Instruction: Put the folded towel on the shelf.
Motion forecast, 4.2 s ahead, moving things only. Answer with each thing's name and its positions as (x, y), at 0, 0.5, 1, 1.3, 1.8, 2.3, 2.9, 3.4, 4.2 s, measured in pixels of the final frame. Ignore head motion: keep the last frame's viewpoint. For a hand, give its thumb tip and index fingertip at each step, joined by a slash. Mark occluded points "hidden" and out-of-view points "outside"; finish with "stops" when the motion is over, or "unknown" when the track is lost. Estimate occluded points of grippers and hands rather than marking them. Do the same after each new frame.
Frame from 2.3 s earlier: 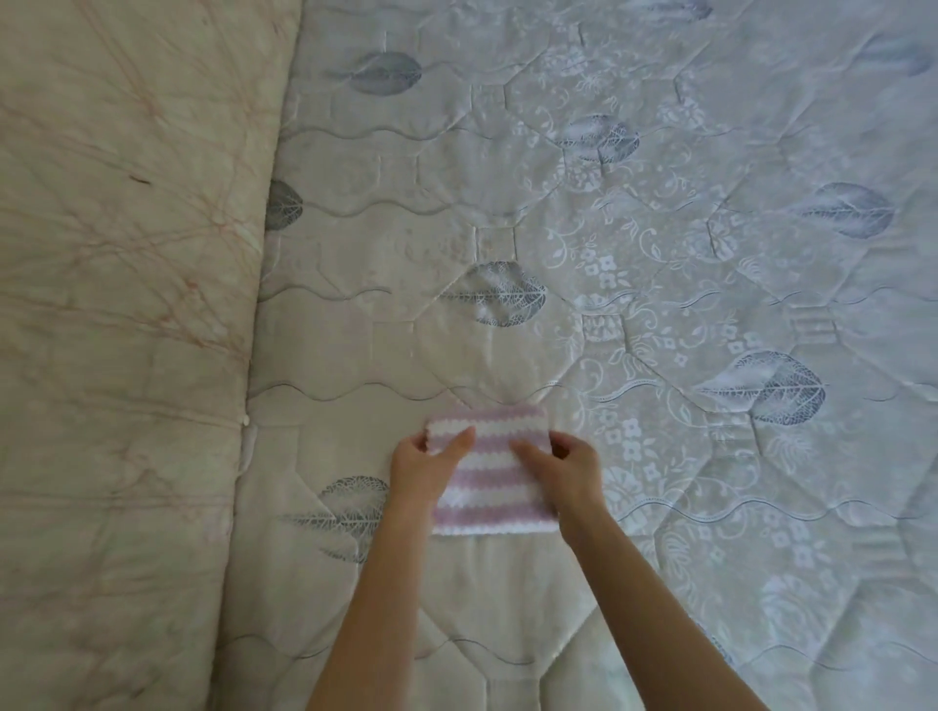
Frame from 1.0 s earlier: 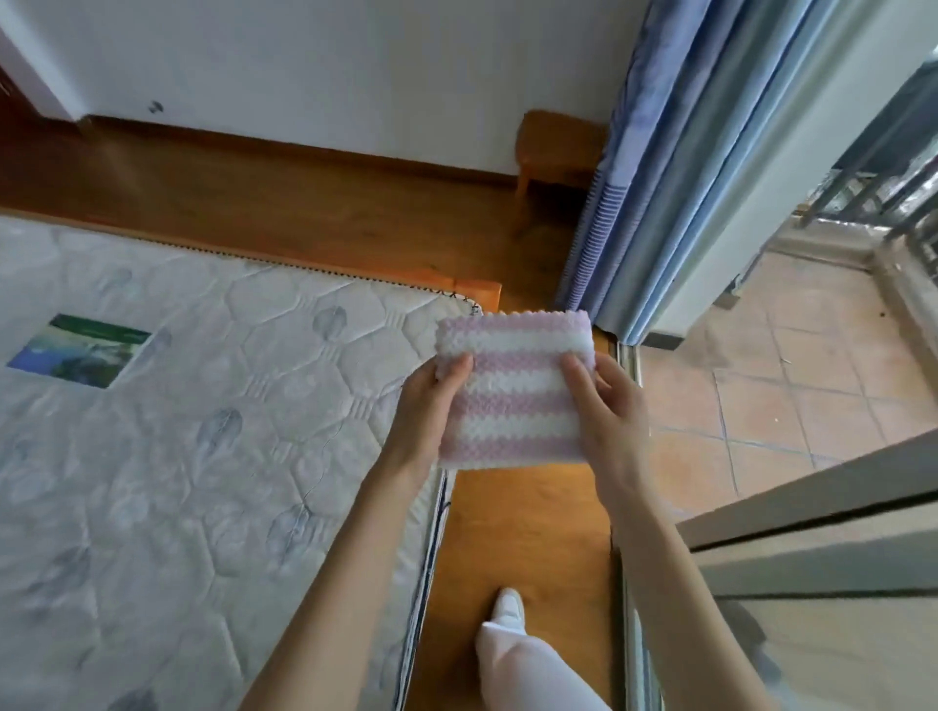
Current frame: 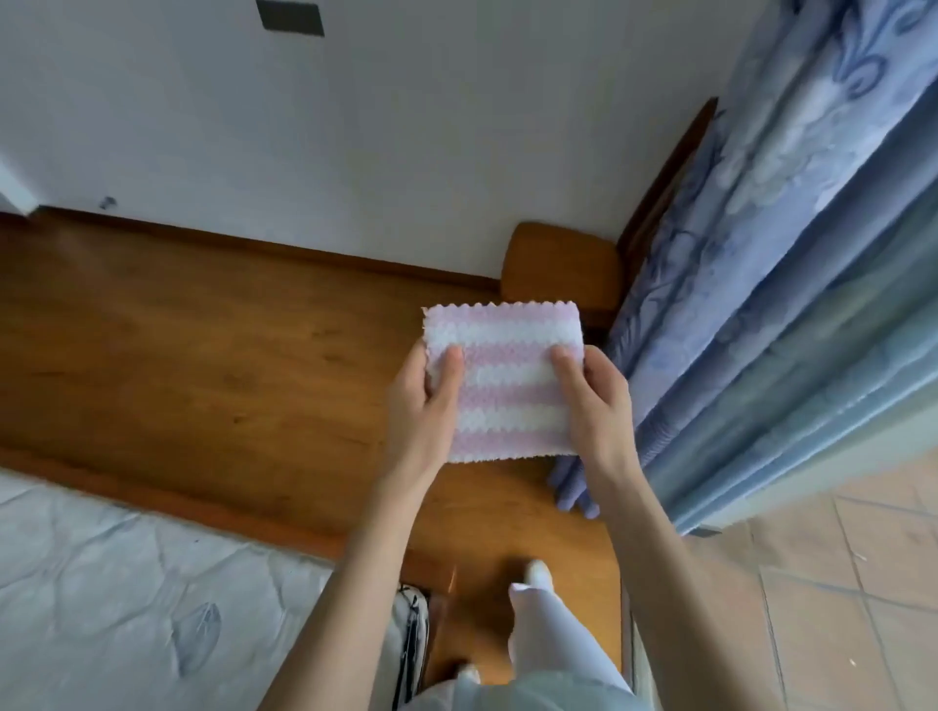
pink and white striped towel: (504, 381) (414, 220) (198, 188) (81, 138) outside outside outside outside outside
left hand: (463, 346)/(466, 366) (382, 190)/(380, 195) (157, 169)/(166, 179) (36, 127)/(45, 127) outside outside outside outside outside
right hand: (553, 348)/(551, 384) (429, 174)/(430, 187) (199, 153)/(205, 168) (80, 106)/(88, 115) outside outside outside outside outside

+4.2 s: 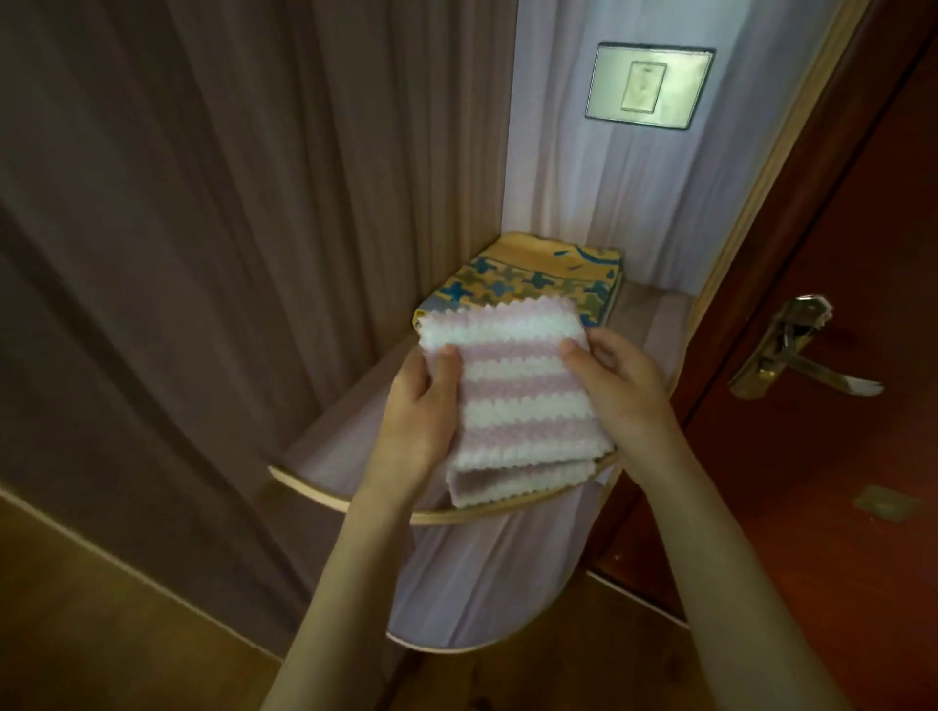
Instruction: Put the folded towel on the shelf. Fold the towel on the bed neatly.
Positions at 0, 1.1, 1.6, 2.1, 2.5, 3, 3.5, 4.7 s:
pink and white striped towel: (511, 384) (504, 436) (504, 436) hidden hidden hidden hidden hidden
left hand: (457, 335)/(473, 342) (480, 391)/(463, 389) (441, 409)/(392, 379) outside/(56, 693) outside outside outside outside
right hand: (558, 341)/(555, 344) (502, 383)/(498, 372) unknown

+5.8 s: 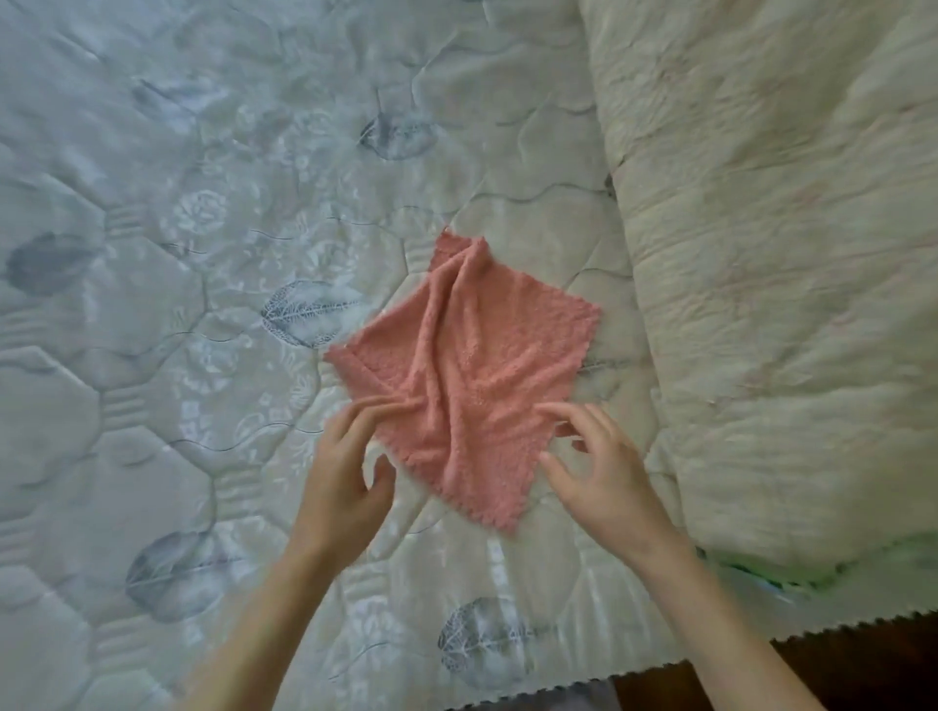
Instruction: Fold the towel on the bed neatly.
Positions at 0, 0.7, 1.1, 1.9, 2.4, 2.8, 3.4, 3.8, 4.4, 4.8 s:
coral pink towel: (466, 374) (460, 358) (452, 440) (448, 388) (442, 373) (443, 375) (443, 376) (443, 376) (436, 377) (380, 351)
left hand: (382, 466)/(420, 412) (335, 402)/(349, 388) (322, 572)/(360, 524) (327, 356)/(328, 354) (310, 327)/(319, 330) (312, 330)/(305, 324) (383, 364)/(353, 325) (353, 376)/(317, 334) (511, 336)/(492, 320) (368, 342)/(369, 340)
right hand: (538, 452)/(523, 410) (480, 489)/(479, 476) (575, 536)/(542, 521) (580, 340)/(571, 336) (555, 302)/(549, 299) (557, 302)/(566, 295) (449, 355)/(460, 306) (516, 340)/(545, 295) (511, 373)/(517, 380) (360, 385)/(366, 362)

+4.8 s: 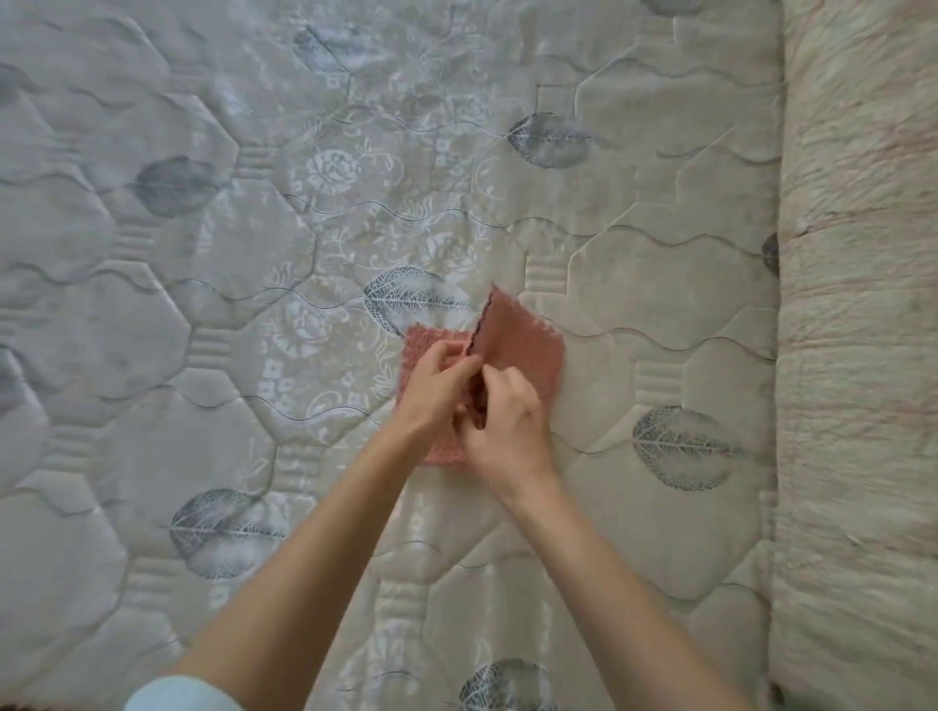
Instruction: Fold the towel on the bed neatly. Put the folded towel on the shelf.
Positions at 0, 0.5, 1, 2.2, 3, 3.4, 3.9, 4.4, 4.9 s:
coral pink towel: (487, 369) (469, 384) (476, 392) outside hidden hidden hidden hidden hidden
left hand: (479, 358)/(482, 357) (415, 389)/(419, 377) (452, 383)/(437, 338) unknown
right hand: (461, 403)/(470, 378) (420, 429)/(428, 381) (473, 380)/(497, 333) unknown

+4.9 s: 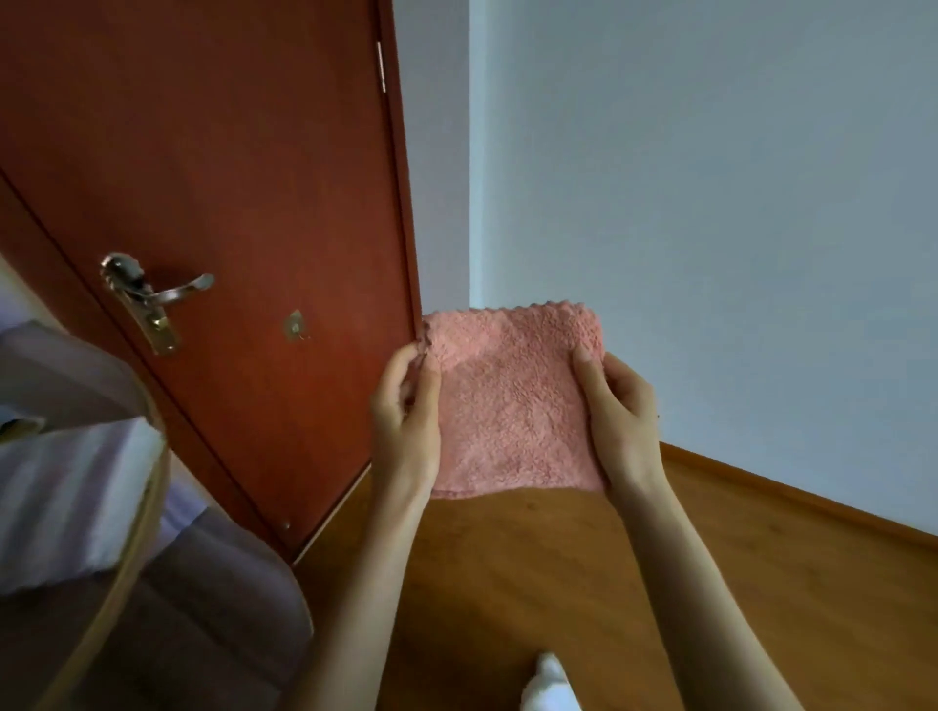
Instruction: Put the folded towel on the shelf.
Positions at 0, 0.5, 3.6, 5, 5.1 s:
pink and white striped towel: (70, 503) (70, 503) (128, 484) outside outside
coral pink towel: (513, 400) (383, 262) (3, 484) outside outside
left hand: (433, 358)/(442, 341) (314, 248)/(318, 228) (0, 527)/outside outside outside
right hand: (576, 340)/(569, 391) (402, 208)/(394, 240) (72, 423)/outside outside outside

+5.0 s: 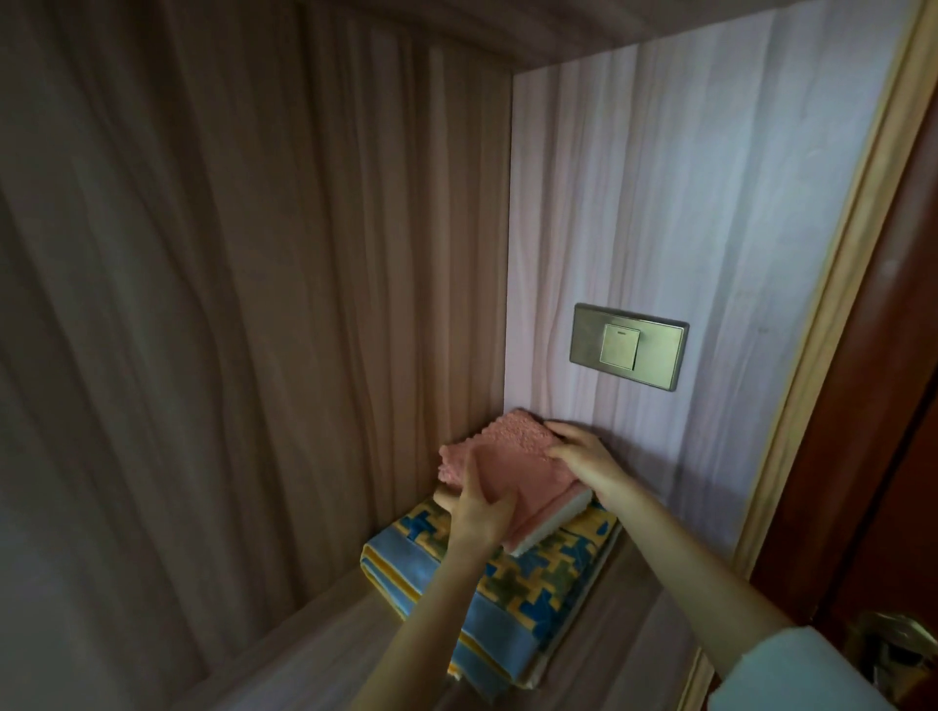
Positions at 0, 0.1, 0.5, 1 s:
left hand: (510, 487)/(473, 442) (517, 490)/(469, 452) (486, 484)/(470, 447) (515, 471)/(482, 443)
right hand: (545, 451)/(541, 422) (543, 457)/(535, 430) (539, 439)/(530, 413) (508, 455)/(500, 428)

